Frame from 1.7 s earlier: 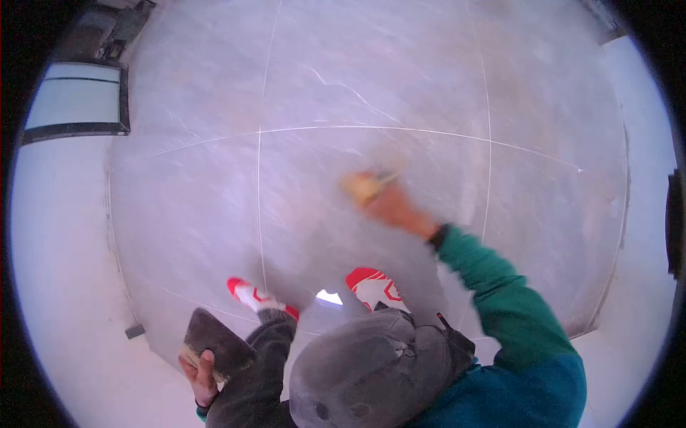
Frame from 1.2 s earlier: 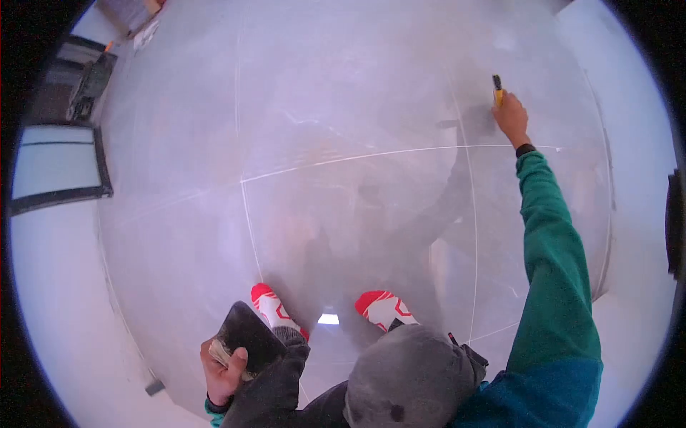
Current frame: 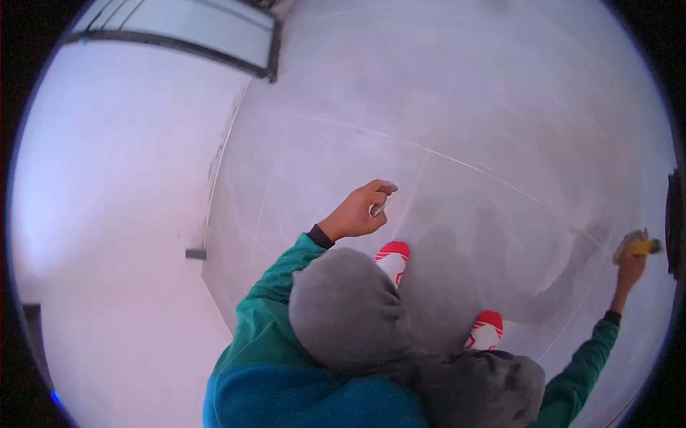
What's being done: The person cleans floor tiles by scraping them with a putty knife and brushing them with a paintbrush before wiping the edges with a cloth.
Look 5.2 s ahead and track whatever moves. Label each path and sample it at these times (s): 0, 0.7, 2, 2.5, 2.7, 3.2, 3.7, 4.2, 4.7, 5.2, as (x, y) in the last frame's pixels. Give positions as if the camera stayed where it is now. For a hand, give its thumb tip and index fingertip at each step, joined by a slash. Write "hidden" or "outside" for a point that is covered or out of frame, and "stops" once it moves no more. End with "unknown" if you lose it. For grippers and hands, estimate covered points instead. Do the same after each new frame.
yellow-handled paintbrush: (635, 248) (369, 99) (433, 104) (409, 157) (530, 136) (279, 222) (542, 132) (470, 139) (427, 140) (484, 120)
wide metal putty knife: (378, 208) (265, 237) (264, 238) (265, 240) (265, 240) (262, 245) (261, 245) (266, 229) (355, 183) (385, 163)
left hand: (379, 215)/(373, 212) (272, 239)/(259, 237) (271, 238)/(259, 238) (269, 239)/(260, 240) (269, 238)/(260, 239) (268, 243)/(259, 242) (265, 246)/(255, 245) (261, 224)/(262, 234) (357, 180)/(356, 180) (387, 154)/(379, 159)
right hand: (631, 242)/(638, 237) (353, 93)/(370, 79) (427, 98)/(435, 87) (405, 161)/(405, 153) (521, 129)/(529, 118) (280, 226)/(280, 223) (535, 130)/(536, 117) (465, 137)/(469, 122) (422, 136)/(427, 123) (485, 113)/(487, 111)

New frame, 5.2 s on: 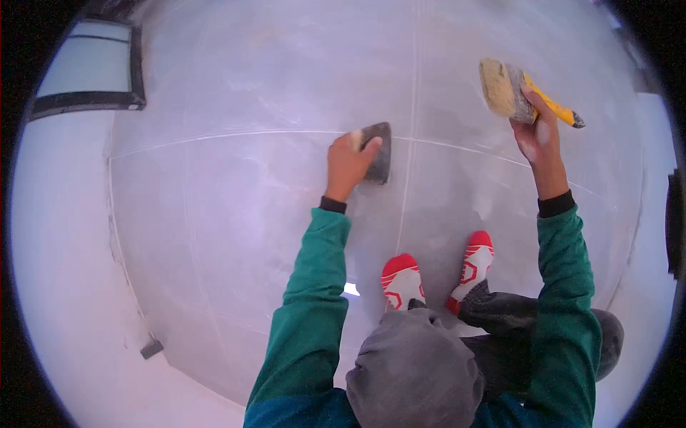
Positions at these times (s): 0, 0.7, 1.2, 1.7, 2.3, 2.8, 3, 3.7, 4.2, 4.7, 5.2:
yellow-handled paintbrush: (523, 94) (540, 133) (597, 123) (544, 194) (426, 180) (608, 150) (538, 173) (509, 199) (611, 194) (564, 225) (473, 226)
wide metal putty knife: (373, 152) (251, 205) (328, 205) (364, 230) (415, 244) (362, 263) (373, 244) (381, 221) (390, 211) (412, 224) (473, 265)
left hand: (376, 141)/(358, 148) (242, 203)/(242, 202) (329, 209)/(315, 178) (376, 235)/(355, 197) (424, 258)/(418, 222) (371, 272)/(357, 246) (381, 258)/(371, 228) (386, 235)/(383, 204) (395, 221)/(390, 192) (421, 235)/(416, 207) (478, 276)/(472, 245)
right hand: (529, 89)/(521, 83) (532, 134)/(539, 143) (592, 135)/(596, 122) (537, 197)/(538, 190) (440, 185)/(436, 180) (598, 147)/(600, 153) (540, 175)/(536, 168) (507, 208)/(503, 195) (604, 197)/(607, 198) (560, 226)/(563, 215) (481, 237)/(478, 225)

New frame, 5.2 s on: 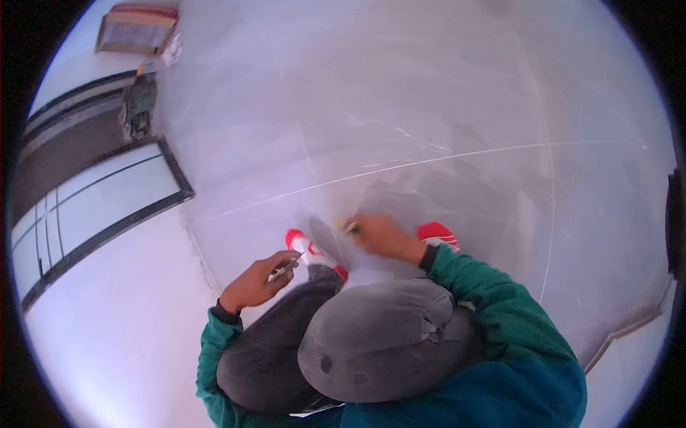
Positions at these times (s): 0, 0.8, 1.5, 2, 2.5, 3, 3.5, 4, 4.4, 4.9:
yellow-handled paintbrush: (347, 226) (396, 103) (203, 106) (218, 202) (333, 34) (203, 178) (317, 37) (244, 148) outside (379, 37)
wide metal putty knife: (283, 269) (267, 227) (242, 242) (240, 241) (241, 241) (241, 241) (241, 240) (241, 240) (212, 200) (209, 129)
left hand: (292, 276)/(295, 252) (268, 236)/(266, 218) (246, 240)/(235, 242) (244, 238)/(234, 240) (246, 241)/(234, 242) (245, 238)/(234, 240) (245, 237)/(235, 238) (245, 237)/(234, 239) (209, 198)/(211, 203) (207, 122)/(206, 125)
right hand: (364, 232)/(361, 222) (391, 105)/(401, 91) (207, 116)/(198, 98) (221, 207)/(216, 197) (338, 53)/(334, 37) (204, 182)/(201, 175) (308, 44)/(319, 27) (243, 152)/(238, 146) (425, 0)/outside (373, 41)/(377, 21)

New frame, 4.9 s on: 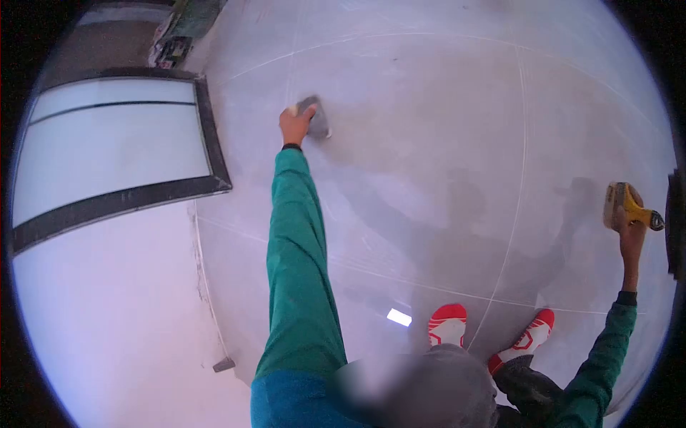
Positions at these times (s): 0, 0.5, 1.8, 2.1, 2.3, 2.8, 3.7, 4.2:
yellow-handled paintbrush: (626, 209) (622, 204) (603, 86) (405, 55) (374, 98) (664, 205) (640, 202) (586, 204)
wide metal putty knife: (312, 118) (328, 73) (298, 189) (300, 187) (300, 187) (282, 153) (325, 57) (501, 95)
left hand: (317, 108)/(307, 108) (332, 62)/(322, 66) (281, 184)/(289, 198) (285, 183)/(288, 197) (287, 184)/(288, 196) (281, 141)/(266, 150) (325, 49)/(316, 51) (510, 96)/(489, 90)
right hand: (622, 209)/(630, 191) (616, 206)/(625, 187) (592, 80)/(600, 78) (351, 90)/(356, 86) (372, 110)/(378, 108) (661, 199)/(665, 194) (641, 202)/(650, 189) (573, 207)/(579, 190)

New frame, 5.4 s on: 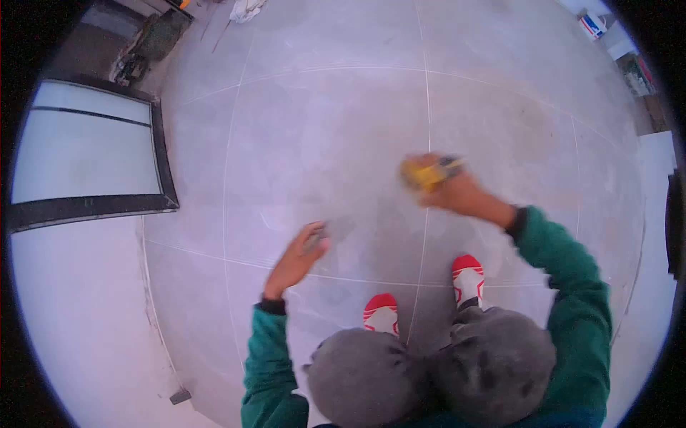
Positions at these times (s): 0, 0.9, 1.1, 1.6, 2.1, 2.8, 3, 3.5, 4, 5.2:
yellow-handled paintbrush: (427, 173) (402, 177) (372, 107) (516, 106) (587, 117) (583, 178) (509, 249) (514, 277) (501, 212) (408, 205)
wide metal putty knife: (316, 236) (310, 267) (282, 246) (276, 244) (269, 222) (314, 199) (293, 199) (289, 208) (337, 173) (330, 191)
left hand: (327, 244)/(324, 225) (328, 275)/(317, 253) (292, 250)/(283, 233) (285, 248)/(274, 234) (282, 215)/(269, 207) (331, 191)/(314, 182) (308, 198)/(293, 184) (302, 204)/(290, 190) (352, 174)/(339, 167) (343, 189)/(328, 179)
right hand: (424, 193)/(414, 163) (401, 186)/(394, 174) (378, 116)/(380, 117) (507, 112)/(509, 108) (578, 113)/(582, 116) (577, 184)/(575, 180) (524, 237)/(522, 225) (528, 269)/(527, 256) (499, 228)/(497, 211) (413, 218)/(404, 203)

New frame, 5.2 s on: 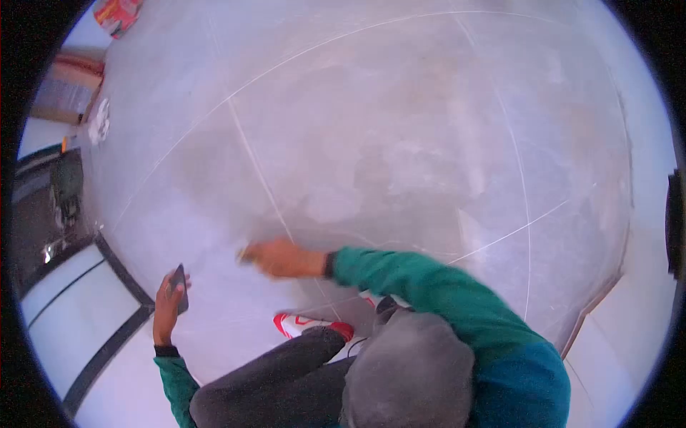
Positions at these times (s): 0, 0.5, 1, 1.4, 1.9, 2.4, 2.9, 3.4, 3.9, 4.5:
yellow-handled paintbrush: (248, 255) (517, 24) (536, 65) (194, 173) (255, 109) (346, 46) (126, 310) (142, 352) (152, 352) (187, 377)
wide metal putty knife: (179, 288) (191, 327) (184, 324) (160, 276) (191, 358) (192, 410) (206, 374) (219, 391) (178, 349) (224, 391)
left hand: (181, 286)/(179, 272) (192, 322)/(191, 315) (183, 316)/(181, 309) (163, 282)/(156, 271) (189, 354)/(189, 348) (185, 411)/(183, 407) (198, 373)/(200, 370) (213, 392)/(218, 391) (174, 350)/(175, 351) (221, 397)/(227, 396)
right hand: (258, 264)/(244, 255) (501, 27)/(516, 33) (529, 73)/(539, 71) (208, 170)/(211, 167) (399, 110)/(398, 104) (349, 40)/(349, 39) (127, 316)/(125, 305) (140, 358)/(135, 346) (151, 357)/(148, 346) (190, 380)/(187, 378)

